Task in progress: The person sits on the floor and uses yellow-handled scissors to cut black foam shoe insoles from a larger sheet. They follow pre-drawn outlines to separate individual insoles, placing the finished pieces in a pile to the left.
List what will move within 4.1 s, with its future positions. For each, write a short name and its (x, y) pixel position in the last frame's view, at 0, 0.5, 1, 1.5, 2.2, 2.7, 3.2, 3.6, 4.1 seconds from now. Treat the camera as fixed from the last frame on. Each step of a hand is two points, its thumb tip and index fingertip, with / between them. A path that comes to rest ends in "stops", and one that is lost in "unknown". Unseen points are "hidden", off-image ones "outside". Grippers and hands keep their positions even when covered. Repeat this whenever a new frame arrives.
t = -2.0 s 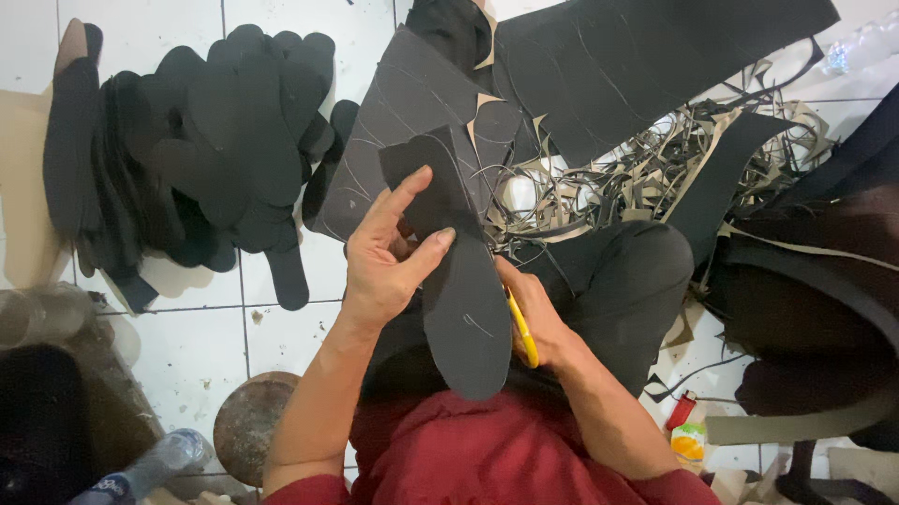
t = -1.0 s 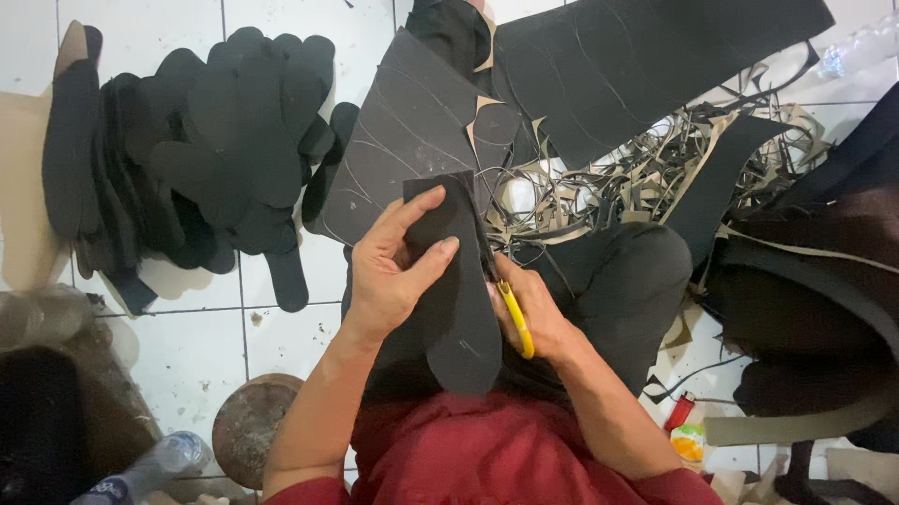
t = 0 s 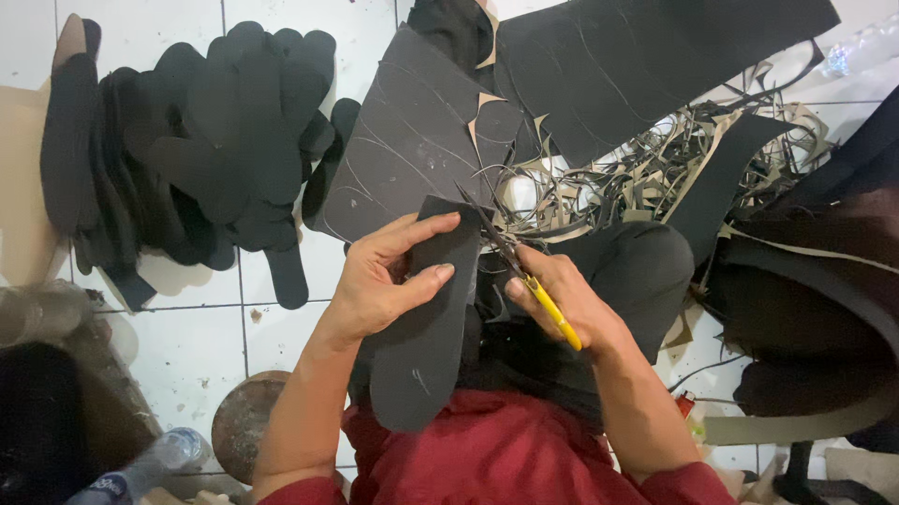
yellow-handled scissors: (525, 275) (534, 281) (545, 245) (563, 238) (517, 277) (524, 284) (532, 284) (544, 288) (556, 290)
black foam insole: (428, 316) (398, 322) (425, 332) (422, 226) (389, 198) (383, 184) (382, 176) (379, 164) (374, 163)
left hand: (449, 272)/(451, 219) (433, 280)/(446, 234) (467, 281)/(478, 259) (497, 260)/(496, 218) (507, 227)/(472, 186) (497, 230)/(462, 184) (483, 234)/(455, 185) (471, 242)/(454, 192) (469, 251)/(461, 209)
right hand: (511, 278)/(514, 283) (523, 288)/(544, 295) (507, 267)/(514, 271) (513, 248)/(519, 258) (511, 288)/(488, 254) (509, 289)/(500, 288) (520, 289)/(521, 294) (529, 293)/(536, 300) (541, 296)/(558, 302)

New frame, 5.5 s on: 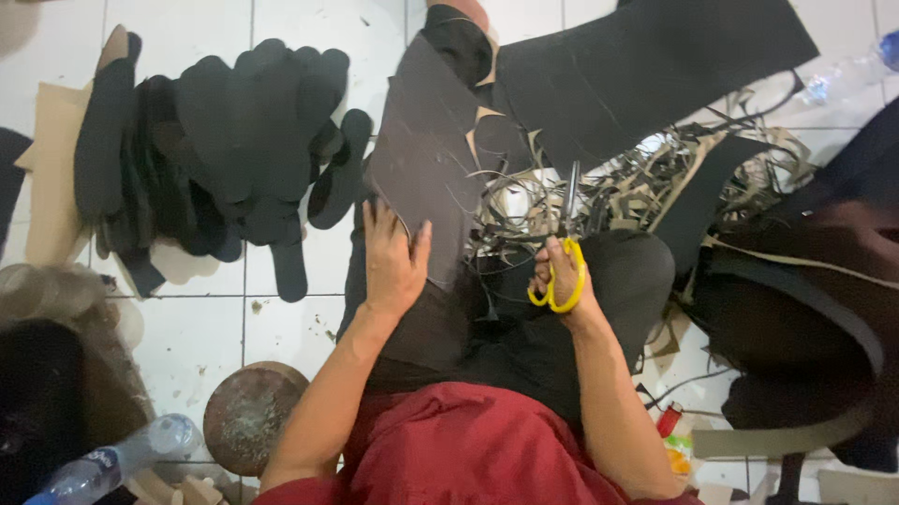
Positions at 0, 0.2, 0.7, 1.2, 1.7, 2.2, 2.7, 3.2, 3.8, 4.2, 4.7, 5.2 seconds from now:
yellow-handled scissors: (566, 243) (568, 243) (578, 241) (570, 245) (560, 261) (694, 313) (645, 313) (644, 269) (566, 223) (548, 230) (538, 221) (531, 258)
dark foam sheet with outlines: (426, 154) (468, 141) (412, 192) (291, 338) (460, 377) (444, 306) (381, 368) (459, 200) (461, 154) (484, 112) (484, 144) (473, 143)
left hand: (426, 228)/(415, 198) (439, 172)/(446, 164) (374, 243)/(354, 234) (263, 401)/(218, 388) (404, 376)/(406, 310) (349, 385)/(348, 319) (349, 428)/(293, 349) (376, 278)/(348, 243) (395, 168)/(390, 160) (431, 150)/(421, 95) (416, 164)/(364, 124) (418, 182)/(418, 136)
right hand: (551, 240)/(539, 258) (553, 241)/(543, 259) (561, 240)/(550, 253) (544, 248)/(548, 257) (574, 262)/(534, 274) (631, 307)/(649, 321) (578, 305)/(601, 318) (587, 263)/(607, 272) (546, 213)/(553, 224) (535, 232)/(543, 243) (519, 219)/(520, 239) (513, 251)/(511, 272)

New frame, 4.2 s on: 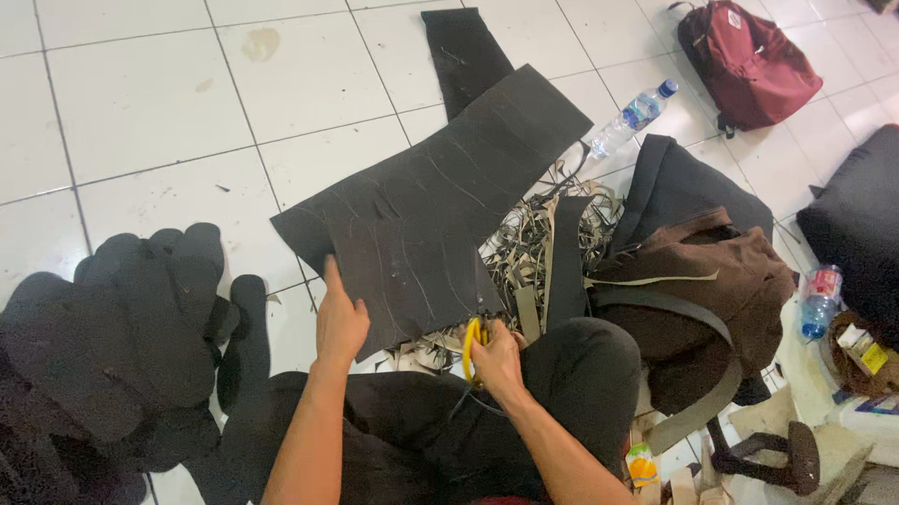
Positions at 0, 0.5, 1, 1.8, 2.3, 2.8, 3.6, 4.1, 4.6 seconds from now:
yellow-handled scissors: (478, 328) (471, 329) (476, 360) (477, 413) (480, 411) (484, 419) (481, 421) (478, 422) (473, 419)
dark foam sheet with outlines: (407, 274) (401, 291) (396, 293) (365, 284) (360, 295) (366, 317) (372, 326) (371, 329) (387, 346)
left hand: (359, 307)/(330, 260) (345, 321)/(280, 304) (355, 339)/(339, 297) (390, 333)/(328, 284) (365, 336)/(330, 299) (374, 369)/(332, 307) (380, 381)/(354, 317) (368, 382)/(354, 321) (387, 392)/(359, 318)
right hand: (469, 335)/(477, 340) (456, 335)/(462, 349) (459, 361)/(464, 380) (476, 425)/(453, 434) (472, 419)/(477, 430) (481, 435)/(474, 439) (475, 434)/(476, 441) (470, 432)/(475, 442) (467, 431)/(469, 441)

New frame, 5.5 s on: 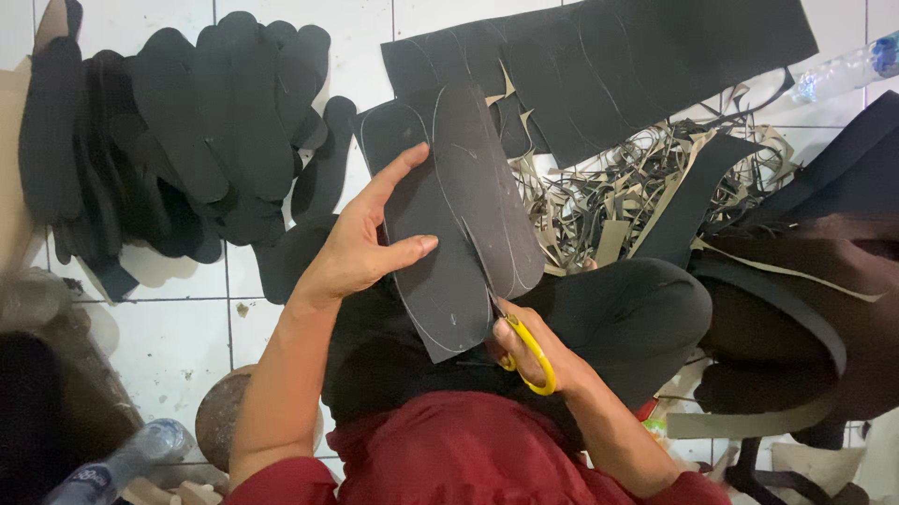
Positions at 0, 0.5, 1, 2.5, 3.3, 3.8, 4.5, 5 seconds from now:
yellow-handled scissors: (508, 320) (506, 321) (508, 324) (508, 320) (485, 301) (471, 291) (487, 267) (485, 308)
dark foam sheet with outlines: (449, 210) (455, 212) (455, 215) (469, 197) (472, 178) (467, 166) (450, 185) (450, 185)
black foam insole with white outline: hidden hidden hidden (444, 273) (448, 282) (438, 298) (389, 219) (405, 206)
left hand: (432, 244)/(420, 147) (430, 245)/(422, 148) (427, 245)/(421, 150) (438, 239)/(430, 158) (432, 227)/(412, 157) (418, 248)/(405, 202) (405, 243)/(361, 166) (417, 242)/(400, 176)
right hand: (495, 327)/(491, 349) (494, 329)/(477, 333) (493, 326)/(497, 342) (490, 320)/(462, 304) (454, 327)/(443, 317) (435, 286)/(416, 289) (438, 292)/(434, 271) (476, 320)/(456, 314)

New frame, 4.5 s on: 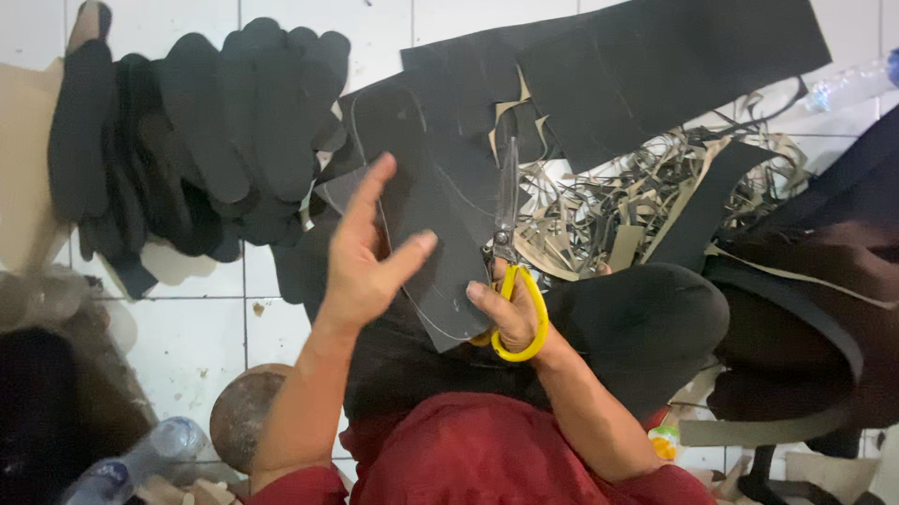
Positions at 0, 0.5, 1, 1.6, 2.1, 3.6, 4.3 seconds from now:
yellow-handled scissors: (508, 267) (504, 308) (503, 302) (511, 310) (515, 312) hidden (538, 297)
black foam insole with white outline: (414, 217) (431, 204) (435, 207) (451, 219) (454, 224) (500, 281) (504, 299)
left hand: (431, 241)/(390, 165) (442, 240)/(427, 176) (438, 234)/(412, 162) (458, 249)/(446, 183) (446, 225)/(448, 179) (474, 243)/(465, 184) (483, 263)/(481, 206)
right hand: (460, 290)/(455, 270) (496, 319)/(475, 313) (497, 318)/(472, 304) (498, 308)/(479, 302) (500, 316)/(492, 323) (504, 312)/(502, 275) (505, 314)/(494, 256)

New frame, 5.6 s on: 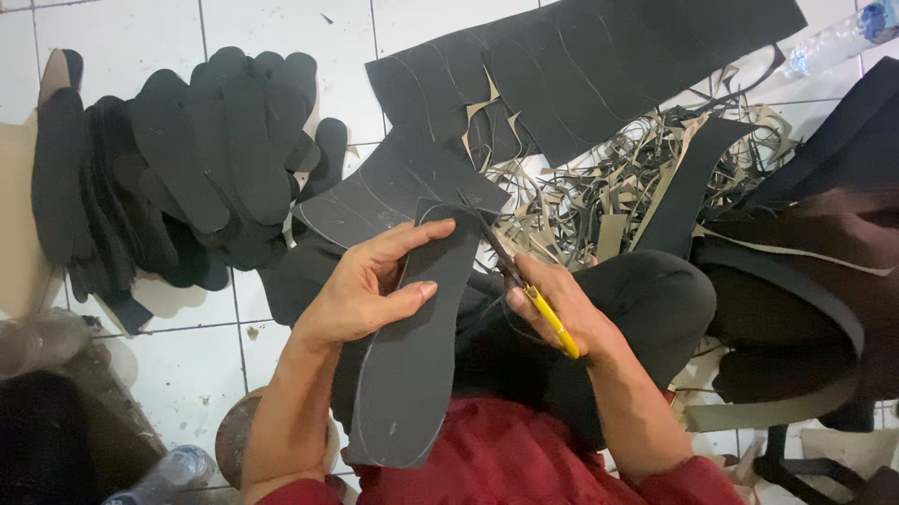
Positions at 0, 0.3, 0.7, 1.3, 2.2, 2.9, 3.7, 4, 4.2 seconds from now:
yellow-handled scissors: (525, 286) (536, 293) (528, 262) (497, 282) (498, 284) (510, 279) (513, 300) (504, 299) (506, 296)
black foam insole with white outline: (419, 334) (391, 339) (376, 215) (376, 216) (375, 203) (372, 164) (382, 141) (389, 133) (398, 134)
left hand: (434, 290)/(448, 227) (418, 295)/(444, 238) (407, 253)/(430, 221) (460, 217)/(429, 187) (464, 221)/(429, 185) (459, 229)/(424, 185) (415, 231)/(406, 188) (435, 233)/(409, 172) (447, 233)/(418, 170)
right hand: (513, 289)/(516, 291) (519, 295)/(530, 303) (519, 272)/(506, 294) (490, 287)/(476, 288) (487, 290)/(477, 295) (498, 279)/(495, 285) (500, 300)/(511, 315) (490, 308)/(493, 309) (491, 294)/(490, 300)

